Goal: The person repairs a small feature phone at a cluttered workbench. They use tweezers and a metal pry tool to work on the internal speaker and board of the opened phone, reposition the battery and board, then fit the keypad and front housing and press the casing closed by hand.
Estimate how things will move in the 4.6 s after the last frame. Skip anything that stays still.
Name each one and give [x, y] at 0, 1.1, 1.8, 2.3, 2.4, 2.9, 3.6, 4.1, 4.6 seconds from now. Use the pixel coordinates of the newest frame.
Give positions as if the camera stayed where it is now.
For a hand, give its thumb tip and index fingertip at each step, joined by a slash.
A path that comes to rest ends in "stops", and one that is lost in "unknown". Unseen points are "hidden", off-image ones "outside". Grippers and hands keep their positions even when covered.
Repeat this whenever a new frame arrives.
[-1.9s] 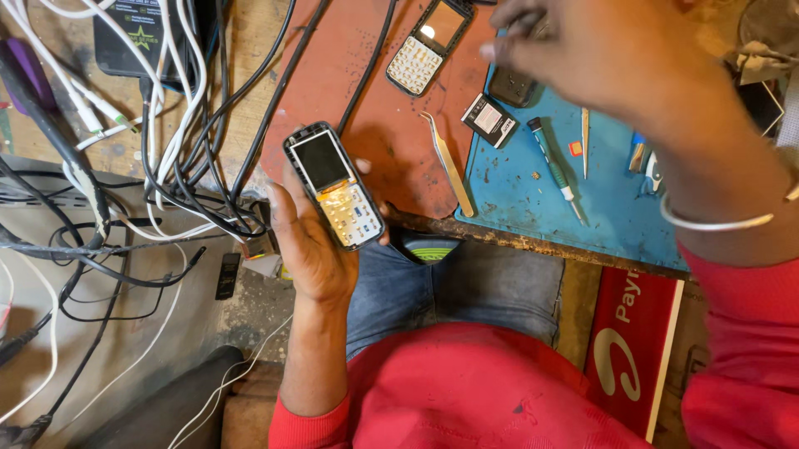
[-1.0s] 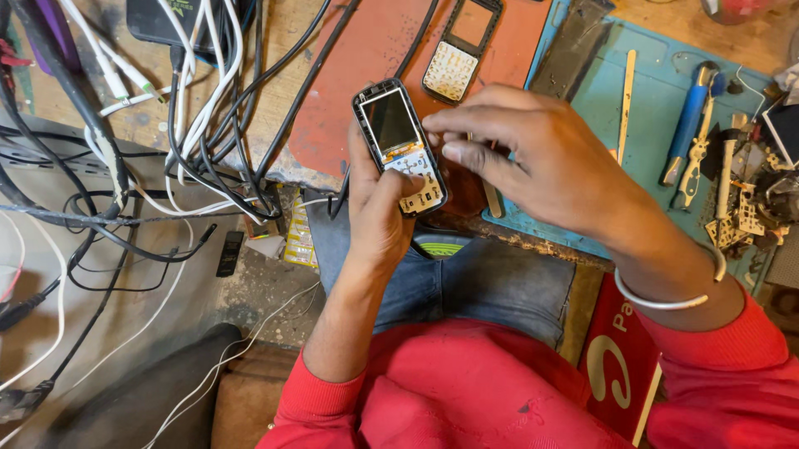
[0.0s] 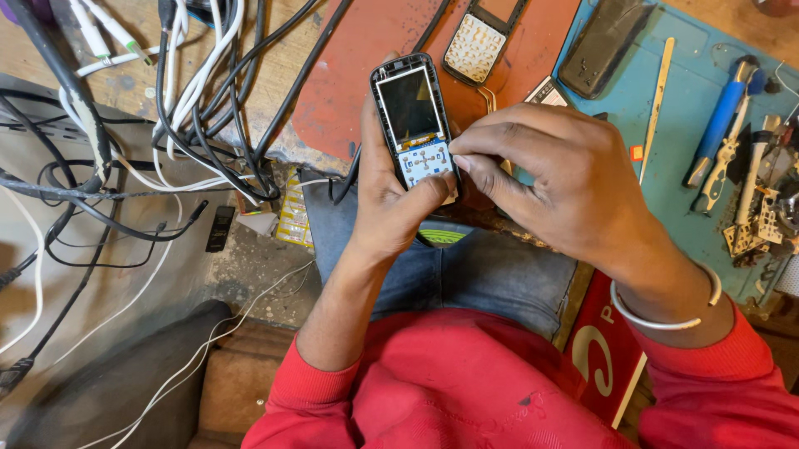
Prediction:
left hand: [439, 179]/[392, 77] [452, 167]/[401, 88] [451, 164]/[405, 90] [455, 165]/[404, 89] [456, 165]/[404, 90] [453, 162]/[412, 95] [371, 177]/[392, 94] [384, 190]/[389, 96] [446, 187]/[390, 103]
right hand: [466, 161]/[465, 143] [478, 162]/[471, 134] [467, 157]/[466, 139] [481, 148]/[488, 124] [483, 148]/[489, 124] [490, 148]/[491, 125] [554, 208]/[570, 204] [548, 217]/[566, 213] [543, 220]/[560, 212]

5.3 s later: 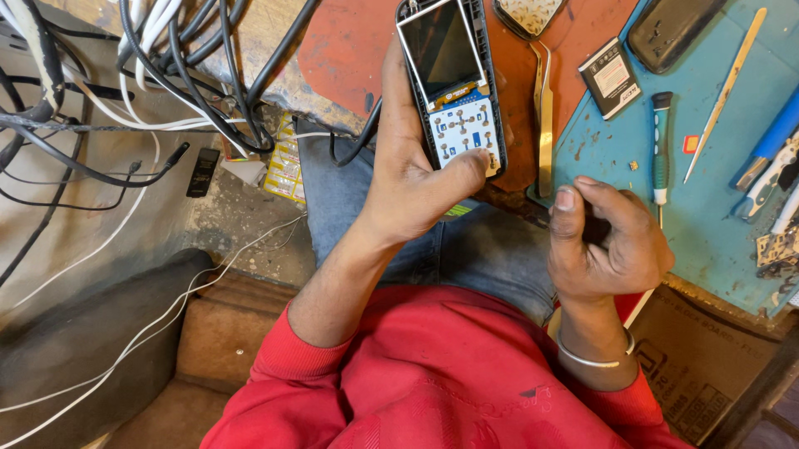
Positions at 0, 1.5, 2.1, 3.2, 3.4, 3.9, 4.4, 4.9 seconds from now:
opened feature phone body: [452, 85] [455, 95] [465, 98] [468, 103] [468, 102] [465, 103] [456, 105] [468, 107]
left hand: [478, 155]/[422, 25] [472, 173]/[430, 37] [480, 173]/[435, 37] [496, 157]/[440, 37] [491, 163]/[439, 41] [495, 160]/[432, 44] [483, 163]/[435, 43] [497, 164]/[438, 47]
right hand: [568, 186]/[590, 182] [502, 166]/[530, 149] [516, 153]/[538, 147] [538, 133]/[548, 124] [535, 141]/[545, 127] [520, 150]/[537, 144] [516, 155]/[535, 152] [524, 150]/[538, 144]

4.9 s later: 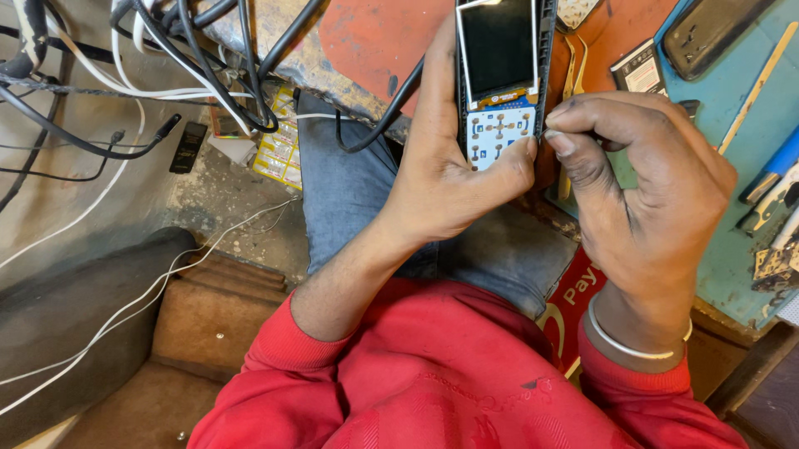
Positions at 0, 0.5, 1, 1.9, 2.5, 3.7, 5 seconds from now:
opened feature phone body: [503, 87] [505, 91] [499, 103] [486, 107] [509, 132] [492, 234] [423, 90]
left hand: [527, 149]/[477, 20] [531, 150]/[474, 22] [537, 140]/[496, 55] [520, 128]/[505, 78] [453, 87]/[521, 87] [440, 221]/[508, 151] [414, 46]/outside
right hand: [557, 136]/[574, 130] [564, 129]/[578, 110] [557, 174]/[576, 141] [553, 182]/[574, 160] [500, 166]/[591, 58] outside outside

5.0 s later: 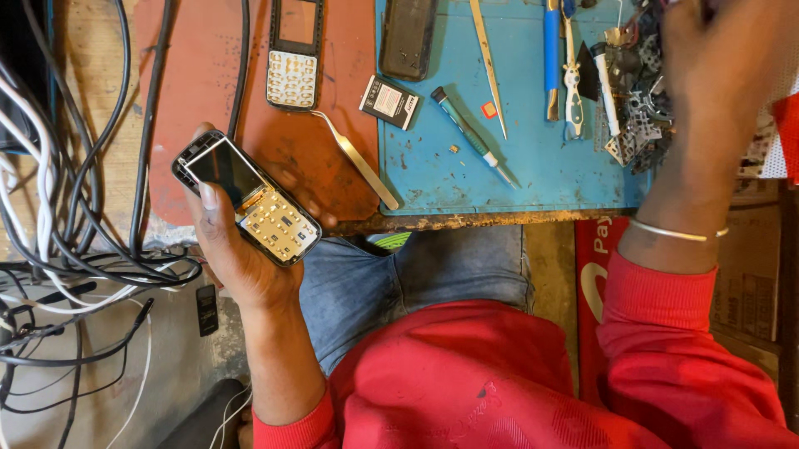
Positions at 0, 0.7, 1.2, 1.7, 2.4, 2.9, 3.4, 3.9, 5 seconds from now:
opened feature phone body: [247, 198] [252, 196] [262, 190] [260, 193] [286, 185] [324, 198] [330, 201] [320, 190] [312, 191]
phone front housing with keypad: [293, 52] [293, 52] [293, 52] [293, 16] [326, 118] [323, 142] [328, 149] [354, 118] [275, 197]
loose LCD screen: hidden outside [630, 33] stops
left hand: [204, 190]/[217, 134] [207, 184]/[209, 125] [209, 179]/[219, 121] [176, 204]/[211, 124] [236, 172]/[278, 140] [217, 197]/[289, 113] [227, 209]/[288, 115] [305, 176]/[269, 120] [236, 211]/[241, 136]
right hand: [689, 20]/outside [712, 38]/[718, 16] [358, 69]/[379, 39] [285, 36]/outside [383, 95]/[324, 87] [340, 210]/[333, 53] [347, 207]/[343, 42] [429, 90]/[364, 83] [321, 223]/[313, 172]

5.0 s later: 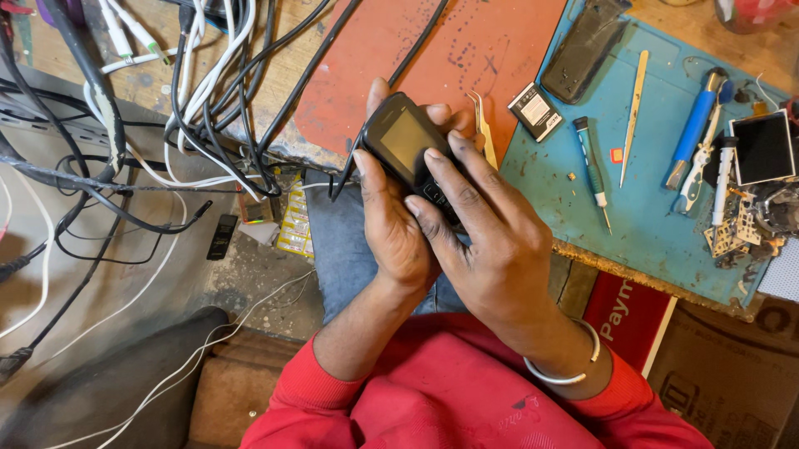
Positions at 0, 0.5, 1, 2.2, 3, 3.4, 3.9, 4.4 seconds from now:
opened feature phone body: [419, 168] [409, 160] [397, 155] [418, 158] [425, 193] [411, 193] [401, 196] [392, 183]
phone front housing with keypad: [422, 158] [459, 128] [481, 124] [421, 151] [422, 200] [407, 200] [398, 204] [389, 192]
left hand: [351, 158]/[379, 95] [328, 156]/[373, 99] [360, 138]/[374, 94] [347, 144]/[398, 90] [331, 138]/[391, 157] [333, 161]/[387, 176] [285, 133]/[351, 173] [265, 142]/[341, 154]
right hand: [420, 200]/[441, 151] [458, 191]/[488, 134] [486, 179]/[496, 132] [418, 195]/[431, 151] [428, 204]/[445, 171] [418, 216]/[432, 182] [422, 225]/[435, 192] [437, 223]/[449, 185]

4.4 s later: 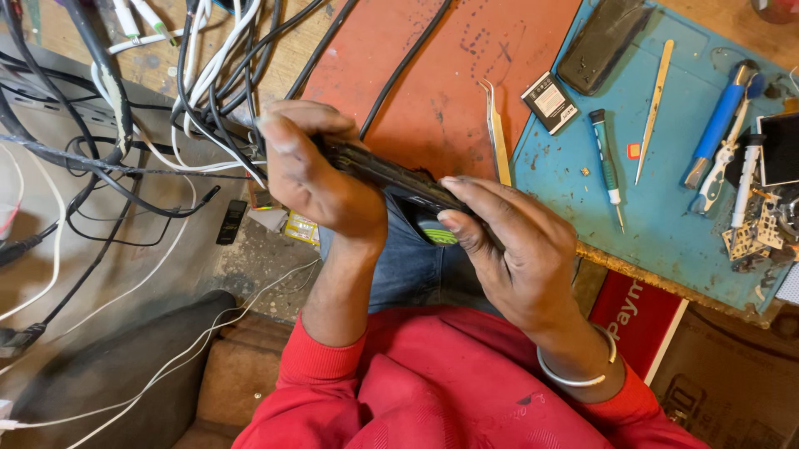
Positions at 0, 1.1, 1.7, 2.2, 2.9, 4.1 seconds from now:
opened feature phone body: [395, 173] [427, 191] [405, 191] [500, 133] [513, 135] [478, 169]
phone front housing with keypad: [391, 182] [427, 202] [401, 205] [464, 159] [463, 157] [481, 157]
left hand: [263, 126]/[343, 141] [389, 144]/[392, 178] [290, 184]/[346, 157] [458, 185]/[415, 83] [480, 189]/[420, 96] [431, 170]/[420, 127]
right hand: [441, 216]/[454, 177] [434, 211]/[441, 181] [434, 229]/[423, 179] [525, 190]/[537, 122] [518, 207]/[608, 109] [495, 180]/[515, 145]

